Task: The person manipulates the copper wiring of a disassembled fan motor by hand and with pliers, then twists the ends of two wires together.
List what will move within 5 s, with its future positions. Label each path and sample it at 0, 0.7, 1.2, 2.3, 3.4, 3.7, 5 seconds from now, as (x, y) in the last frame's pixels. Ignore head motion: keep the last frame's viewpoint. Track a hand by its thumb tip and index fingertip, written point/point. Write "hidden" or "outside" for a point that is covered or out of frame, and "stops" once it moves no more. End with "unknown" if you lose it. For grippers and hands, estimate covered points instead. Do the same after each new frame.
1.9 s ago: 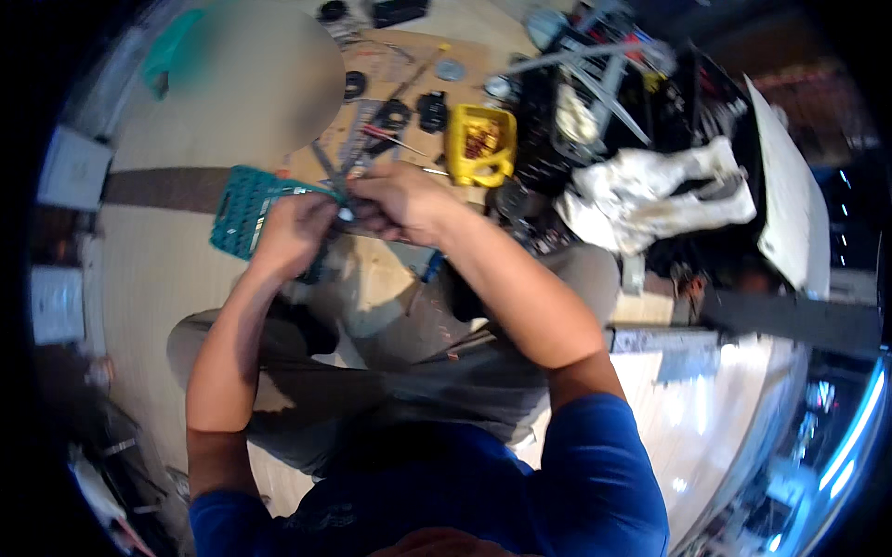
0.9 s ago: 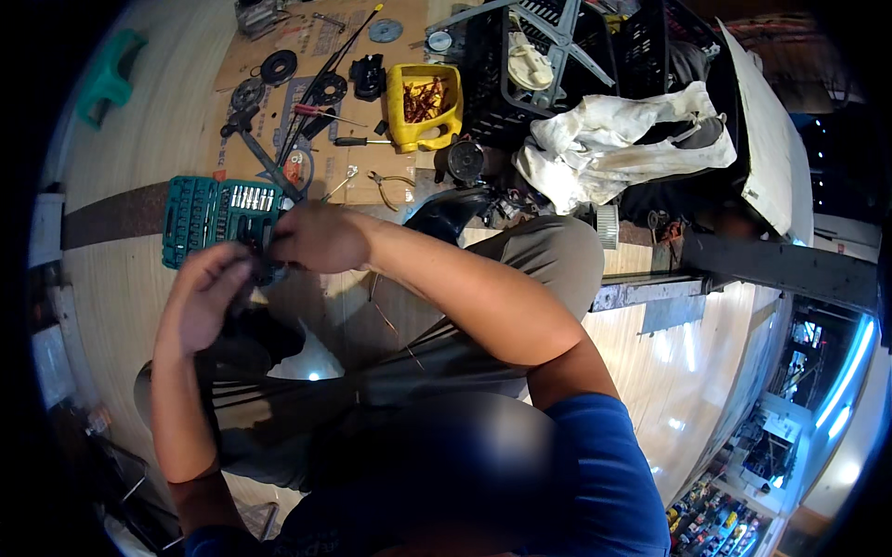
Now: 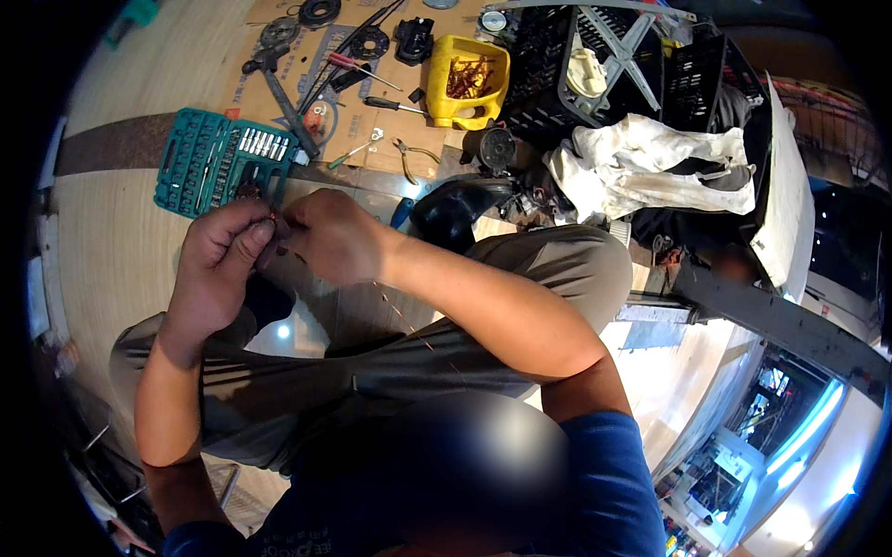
twisted copper wire bundle: (275, 223) (277, 180) (233, 178) (238, 181) (236, 175) (229, 169) (180, 126)
left hand: (266, 223)/(276, 224) (270, 189)/(274, 180) (197, 158)/(221, 155) (194, 158)/(220, 157) (208, 152)/(233, 143) (197, 138)/(215, 138) (160, 103)/(173, 100)
right hand: (279, 241)/(288, 236) (290, 192)/(285, 193) (268, 235)/(272, 241) (260, 237)/(257, 245) (267, 233)/(266, 238) (264, 227)/(273, 224) (540, 514)/(520, 489)

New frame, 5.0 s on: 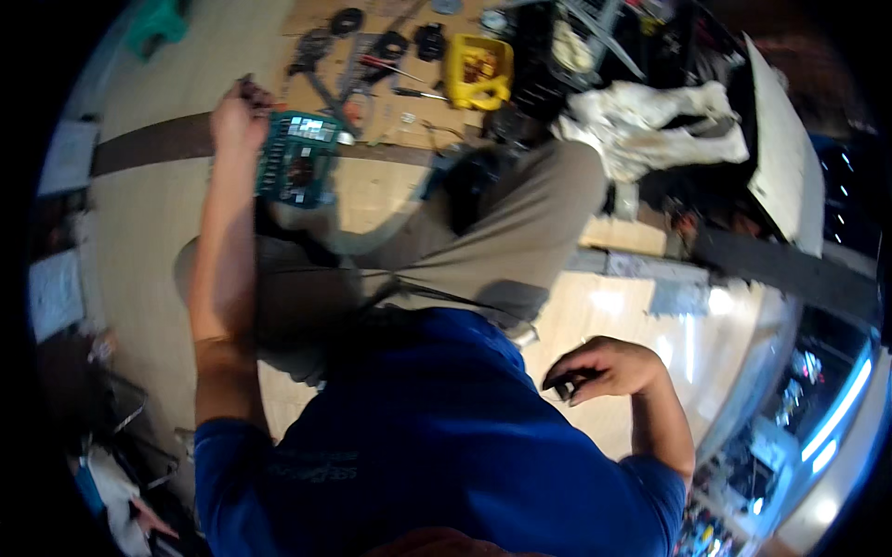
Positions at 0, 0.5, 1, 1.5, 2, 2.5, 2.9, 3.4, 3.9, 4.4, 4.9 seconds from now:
twisted copper wire bundle: (259, 97) (222, 105) (281, 105) (342, 92) (369, 127) (364, 138) (342, 122) (352, 195) (349, 166) (347, 171) (322, 139)
left hand: (242, 80)/(254, 77) (199, 93)/(206, 93) (254, 94)/(271, 96) (295, 74)/(330, 80) (365, 134)/(367, 137) (353, 125)/(373, 128) (333, 97)/(349, 94) (345, 193)/(352, 201) (339, 169)/(348, 166) (311, 143)/(327, 149) (316, 125)/(330, 123)
right hand: (569, 398)/(548, 376) (620, 302)/(621, 316) (626, 291)/(622, 293) (366, 155)/(354, 156) (393, 126)/(394, 130) (394, 158)/(391, 148) (369, 129)/(366, 123) (376, 191)/(378, 180) (361, 183)/(367, 179) (367, 170)/(369, 170) (336, 135)/(339, 137)

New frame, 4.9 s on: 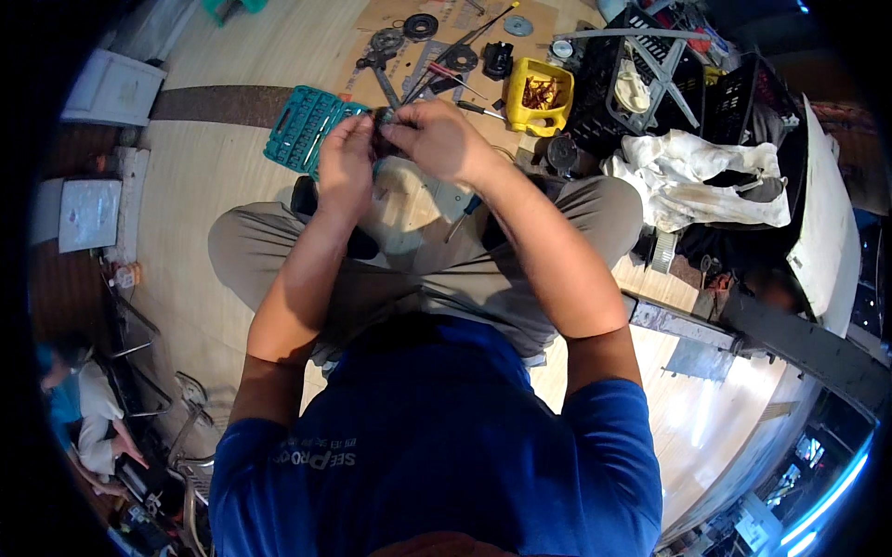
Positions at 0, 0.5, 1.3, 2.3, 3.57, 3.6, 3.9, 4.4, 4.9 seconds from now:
twisted copper wire bundle: (376, 135) (383, 141) (388, 161) (407, 175) (419, 190) (420, 191) (411, 204) (409, 203) (411, 179)
left hand: (374, 122)/(387, 122) (359, 110)/(375, 119) (409, 133)/(413, 143) (400, 134)/(415, 165) (416, 189)/(412, 196) (416, 191)/(410, 198) (406, 206)/(404, 206) (394, 207)/(395, 212) (389, 186)/(388, 196)
right hand: (390, 134)/(393, 136) (392, 156)/(394, 151) (415, 138)/(409, 126) (418, 152)/(420, 142) (421, 201)/(436, 196) (421, 202)/(436, 197) (418, 215)/(425, 212) (430, 207)/(431, 206) (445, 181)/(447, 178)

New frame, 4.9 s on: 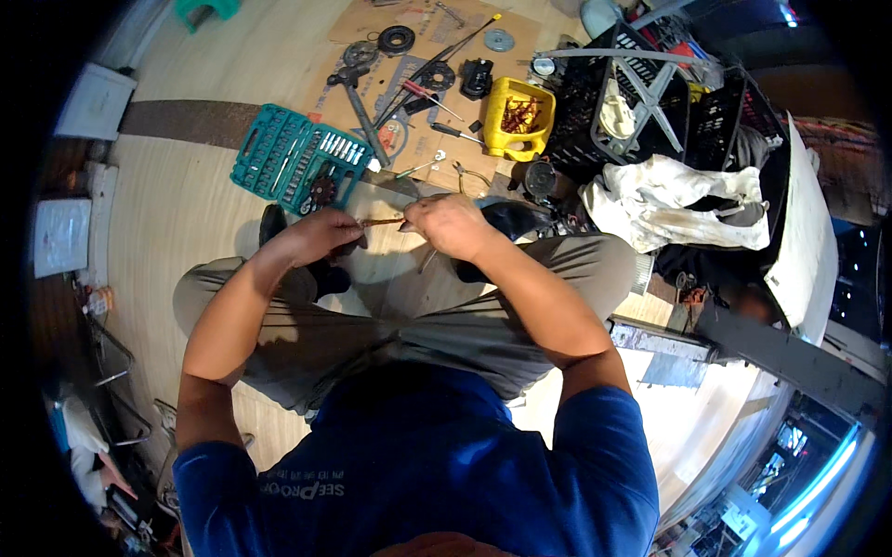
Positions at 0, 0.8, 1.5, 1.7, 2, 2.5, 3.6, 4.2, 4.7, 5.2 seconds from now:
twisted copper wire bundle: (382, 221) (389, 224) (392, 230) (393, 231) (390, 245) (395, 238) (400, 232) (395, 232) (395, 231) (395, 219)
left hand: (359, 231)/(358, 239) (375, 234)/(367, 230) (378, 242)/(371, 237) (376, 242)/(371, 237) (377, 251)/(373, 246) (382, 250)/(376, 248) (390, 239)/(391, 232) (391, 236)/(388, 234) (386, 237)/(386, 246) (391, 230)/(396, 234)
right hand: (418, 225)/(420, 220) (412, 230)/(419, 222) (414, 233)/(424, 229) (406, 237)/(422, 231) (410, 248)/(419, 243) (417, 240)/(420, 237) (407, 238)/(422, 231) (404, 237)/(414, 232) (414, 237)/(413, 231) (408, 224)/(409, 213)

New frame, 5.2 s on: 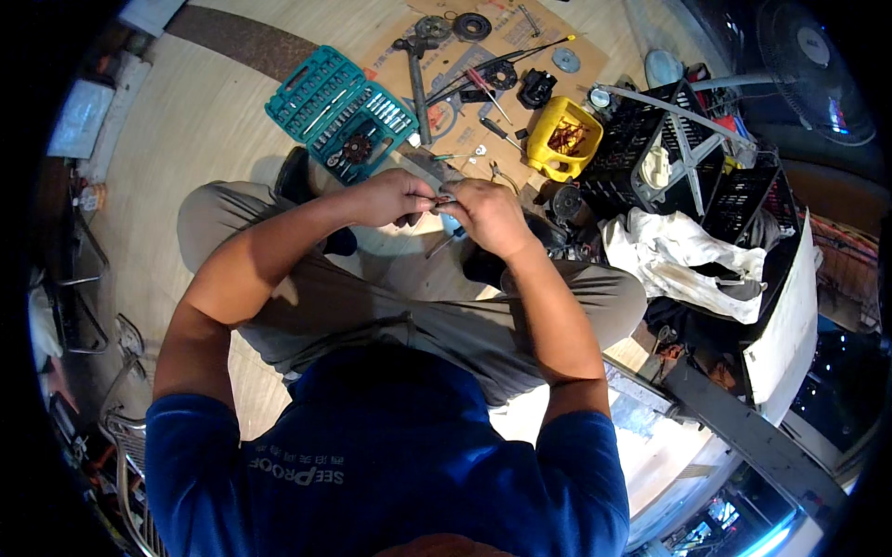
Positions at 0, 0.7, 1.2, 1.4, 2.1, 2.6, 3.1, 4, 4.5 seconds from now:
twisted copper wire bundle: (436, 199) (437, 181) (445, 184) (438, 174) (439, 169) (442, 167) (438, 173) (446, 166) (451, 161)
left hand: (428, 209)/(430, 214) (429, 185)/(426, 188) (433, 192)/(432, 189) (429, 182)/(429, 178) (433, 179)/(432, 178) (433, 176)/(432, 184) (433, 184)/(431, 192) (443, 186)/(438, 191) (444, 181)/(443, 192)
right hand: (450, 208)/(453, 197) (454, 199)/(459, 195) (458, 189)/(457, 183) (447, 193)/(447, 189) (444, 180)/(441, 177) (453, 168)/(448, 168) (444, 174)/(442, 170) (448, 170)/(446, 166) (451, 166)/(449, 166)

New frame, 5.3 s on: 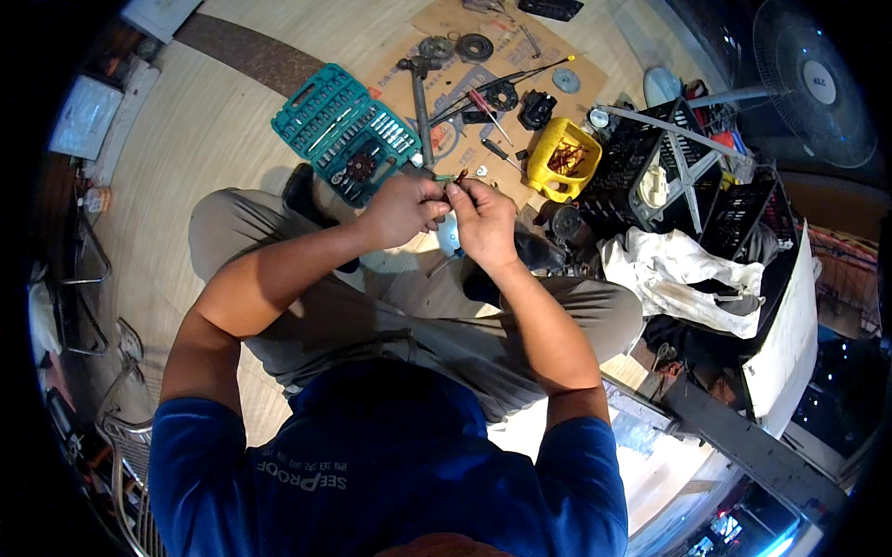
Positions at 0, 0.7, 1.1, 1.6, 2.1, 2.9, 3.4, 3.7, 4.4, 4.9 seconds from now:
twisted copper wire bundle: (457, 180) (438, 194) (440, 192) (465, 172) (469, 172) (478, 170) (477, 166) (481, 168) stops
left hand: (446, 206)/(444, 211) (438, 186)/(436, 183) (444, 181)/(436, 182) (448, 193)/(446, 204) (452, 197)/(452, 210) (454, 189)/(448, 199) (456, 190)/(451, 199) (458, 190)/(457, 211) (457, 189)/(459, 210) (461, 192)/(452, 209)
right hand: (454, 189)/(453, 190) (436, 207)/(441, 211) (442, 200)/(442, 198) (459, 183)/(452, 181) (460, 186)/(453, 189) (468, 178)/(464, 180) (469, 177)/(462, 181) (471, 179)/(464, 185) (473, 178)/(462, 192) (470, 182)/(467, 193)

